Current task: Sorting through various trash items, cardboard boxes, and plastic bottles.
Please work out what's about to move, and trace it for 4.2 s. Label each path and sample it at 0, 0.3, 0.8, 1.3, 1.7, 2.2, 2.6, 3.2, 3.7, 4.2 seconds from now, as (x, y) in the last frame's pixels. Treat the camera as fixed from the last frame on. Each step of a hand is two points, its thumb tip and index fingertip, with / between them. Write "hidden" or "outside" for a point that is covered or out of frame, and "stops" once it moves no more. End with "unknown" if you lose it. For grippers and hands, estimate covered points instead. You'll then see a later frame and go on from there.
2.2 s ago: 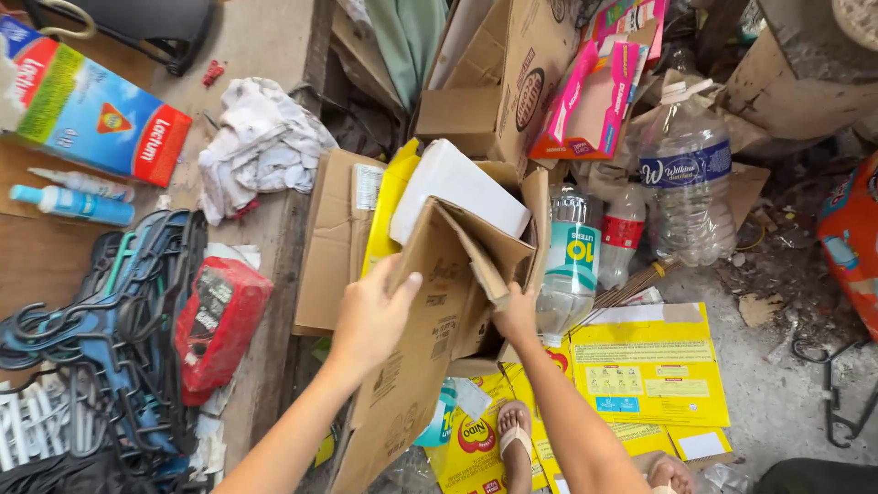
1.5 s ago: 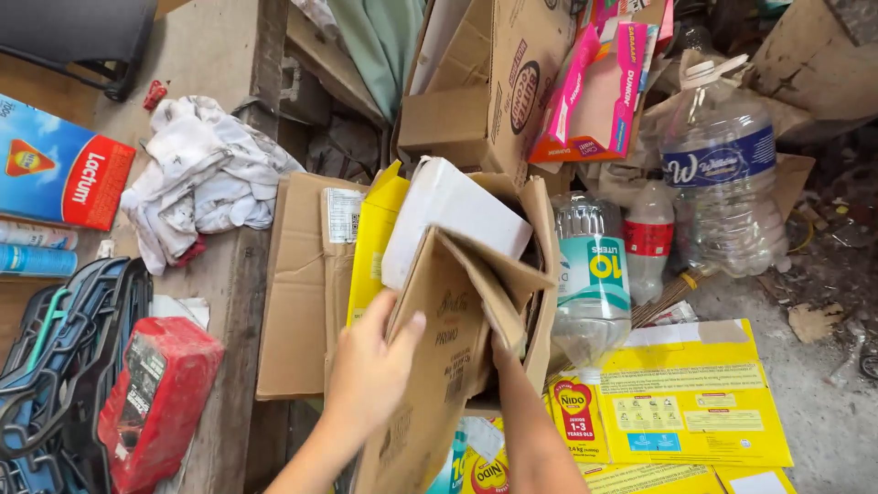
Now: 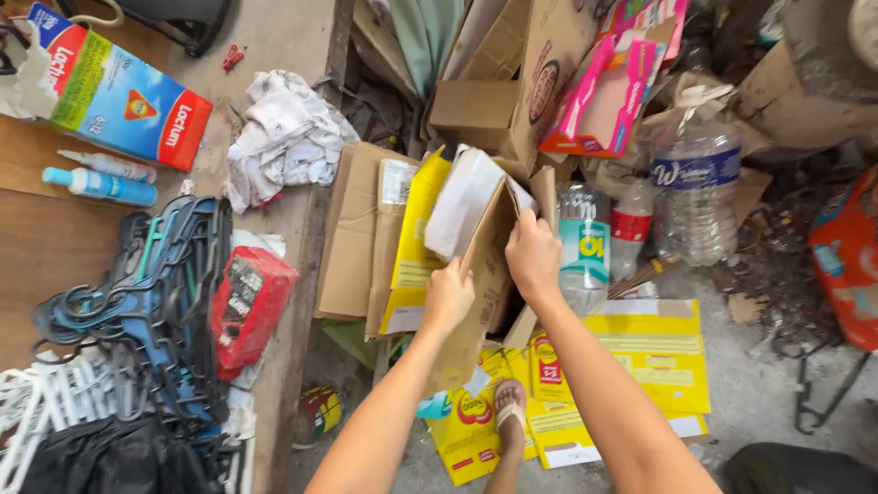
flattened brown cardboard box: (476, 281) (487, 262) (474, 279) (491, 294) stops
flattened yellow Nido carton with large heart logo: (473, 419) (473, 419) (473, 419) (473, 419) (473, 419) (473, 419) (473, 419) (480, 395) (495, 403) (521, 433)
flattened yellow Nido carton with blue panel: (628, 357) (628, 357) (628, 357) (628, 357) (628, 357) (646, 372) (621, 414) (599, 413) stops
10-liter clear water bottle with teal label: (432, 402) (432, 402) (432, 402) (432, 402) (432, 402) (432, 402) (432, 402) (431, 407) (419, 408) (405, 414)
left hand: (472, 275)/(467, 268) (477, 271)/(470, 262) (517, 351)/(521, 319) (545, 461)/(547, 451) (537, 437)/(528, 426) (553, 426)/(547, 420) (547, 416)/(556, 417) (445, 443)/(425, 420) (425, 456)/(397, 426) (375, 448)/(363, 429)
right hand: (518, 227)/(525, 229) (513, 226)/(526, 217) (622, 366)/(618, 335) (655, 470)/(658, 458) (572, 419)/(585, 407) (567, 407)/(570, 390) (562, 476)/(557, 448) outside/(438, 490) outside outside

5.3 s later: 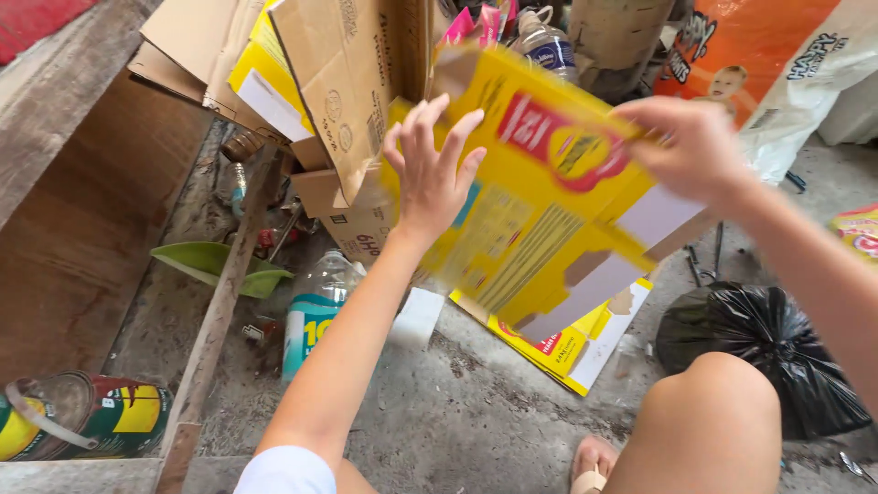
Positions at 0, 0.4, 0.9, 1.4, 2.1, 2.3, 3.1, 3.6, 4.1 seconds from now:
flattened yellow Nido carton with large heart logo: (542, 199) (624, 208) (561, 282) (559, 279) (553, 300) (551, 291) (525, 302) (561, 272) (569, 269)
flattened yellow Nido carton with blue panel: (556, 329) (560, 288) (477, 307) (471, 285) hidden hidden hidden hidden hidden
left hand: (479, 153)/(472, 116) (485, 287)/(486, 294) (492, 327)/(498, 333) (515, 315)/(512, 318) (515, 289)/(485, 289) (530, 283)/(490, 284) (536, 334)/(518, 290) (519, 306)/(483, 261) (505, 331)/(535, 302)
right hand: (624, 147)/(611, 117) (642, 254)/(639, 251) (531, 350)/(528, 340) (539, 343)/(539, 305) (561, 317)/(556, 313) (573, 292)/(560, 291) (549, 298)/(561, 283) (578, 254)/(593, 237) (563, 335)/(561, 325)

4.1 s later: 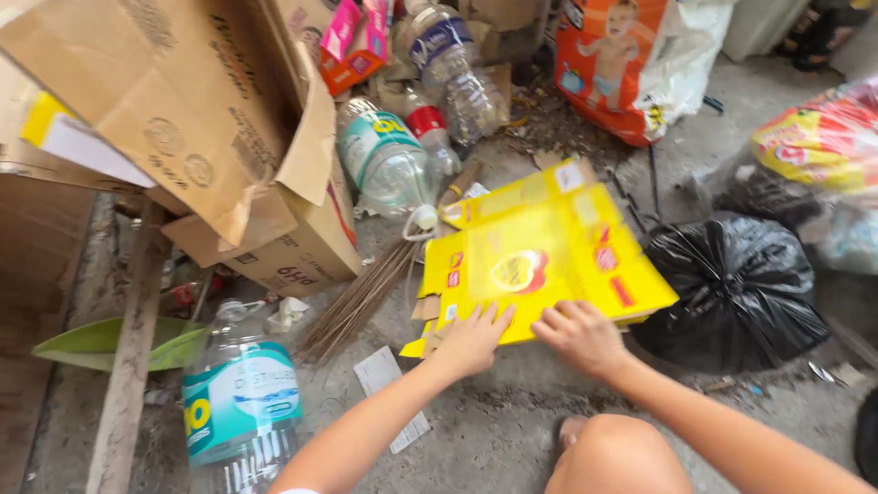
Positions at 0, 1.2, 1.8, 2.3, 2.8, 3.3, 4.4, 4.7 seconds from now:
flattened yellow Nido carton with large heart logo: (535, 261) (500, 292) (499, 295) (512, 308) (503, 299) (495, 295) (493, 308) (485, 306)
left hand: (488, 351)/(510, 308) (472, 331)/(486, 308) (476, 342)/(484, 315) (471, 374)/(489, 332) (468, 306)/(482, 295) (465, 276)/(463, 257) (492, 285)/(492, 258) (508, 310)/(503, 278)
right hand: (552, 338)/(545, 328) (507, 330)/(495, 304) (511, 360)/(496, 324) (532, 378)/(509, 323) (526, 307)/(513, 294) (511, 274)/(505, 269) (513, 290)/(519, 287) (521, 281)/(519, 286)

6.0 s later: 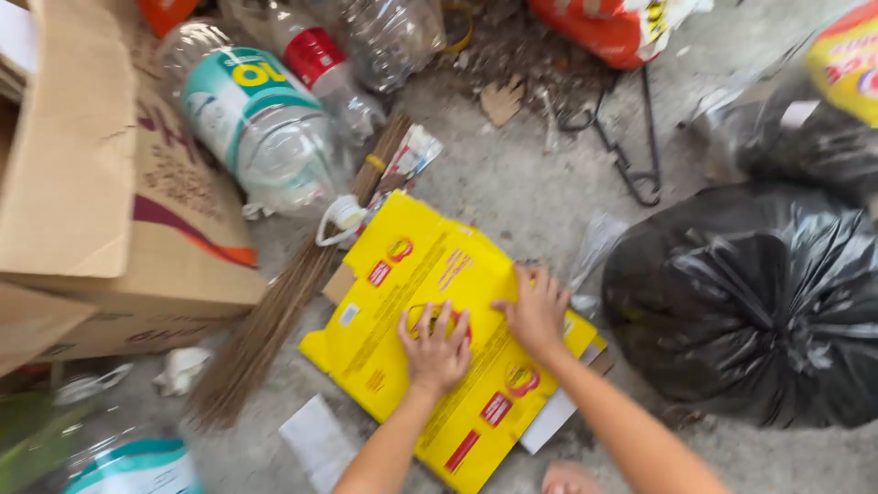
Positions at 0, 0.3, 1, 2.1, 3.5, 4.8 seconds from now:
flattened yellow Nido carton with large heart logo: (446, 336) (454, 336) (479, 412) hidden hidden hidden
left hand: (472, 334)/(471, 308) (473, 337)/(471, 309) (480, 406)/(474, 355) unknown
right hand: (502, 298)/(523, 260) (503, 302)/(539, 261) (526, 399)/(546, 361) unknown

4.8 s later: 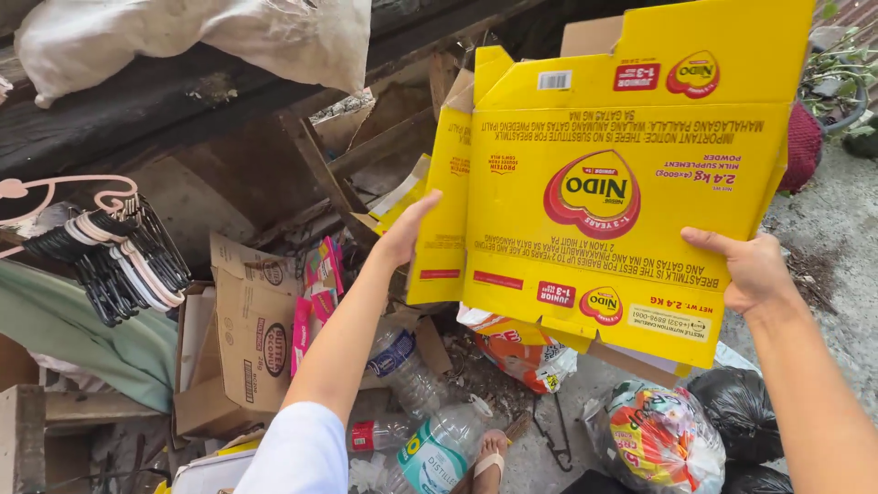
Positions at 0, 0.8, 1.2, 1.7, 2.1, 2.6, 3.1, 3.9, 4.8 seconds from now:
flattened yellow Nido carton with large heart logo: (604, 192) (518, 246) (502, 233) (511, 238) (519, 266) (564, 229) (600, 183) (561, 135) (587, 191)
orange and white plastic diaper bag: (521, 350) (521, 350) (521, 350) (521, 350) (521, 350) (521, 350) (521, 350) (521, 350) (534, 294)
left hand: (440, 202)/(452, 196) (477, 239)/(488, 245) (463, 229)/(481, 238) (445, 228)/(474, 238) (433, 215)/(473, 224) (482, 244)/(482, 222) (520, 198)/(510, 164) (509, 183)/(493, 160) (478, 263)/(486, 246)
right hand: (691, 234)/(686, 214) (592, 275)/(589, 255) (570, 264)/(553, 253) (576, 258)/(558, 257) (588, 278)/(579, 268) (606, 256)/(616, 241) (600, 220)/(606, 207) (565, 186)/(575, 165) (592, 214)/(621, 200)

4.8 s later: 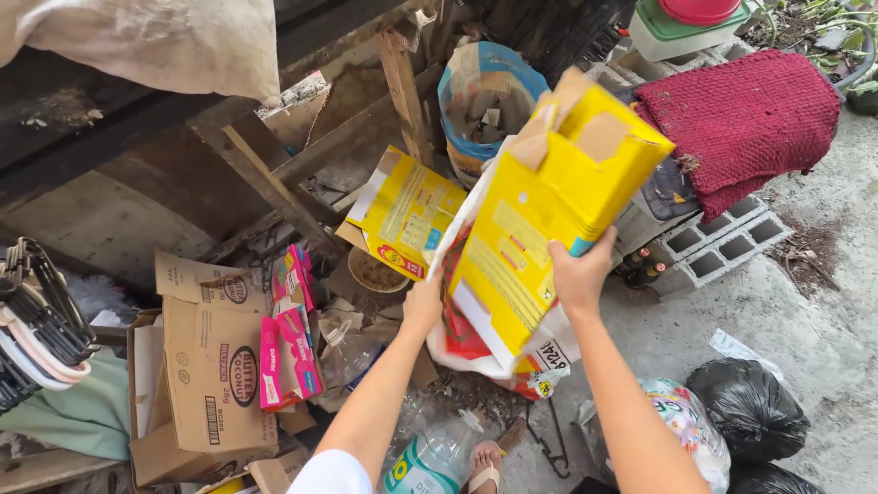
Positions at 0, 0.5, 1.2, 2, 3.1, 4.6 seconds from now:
flattened yellow Nido carton with large heart logo: (549, 213) (585, 195) (649, 190) (554, 196) (475, 284) (503, 265)
orange and white plastic diaper bag: (497, 336) (506, 339) (510, 320) (505, 333) (520, 298) (524, 276)
left hand: (436, 294)/(445, 271) (479, 324)/(469, 316) (527, 238)/(542, 239) (465, 277)/(470, 260) (463, 345)/(475, 337) (491, 299)/(496, 295)
right hand: (557, 241)/(590, 222) (579, 238)/(610, 225) (672, 255)/(762, 232) (550, 241)/(587, 227) (449, 270)/(477, 208) (557, 250)/(567, 237)

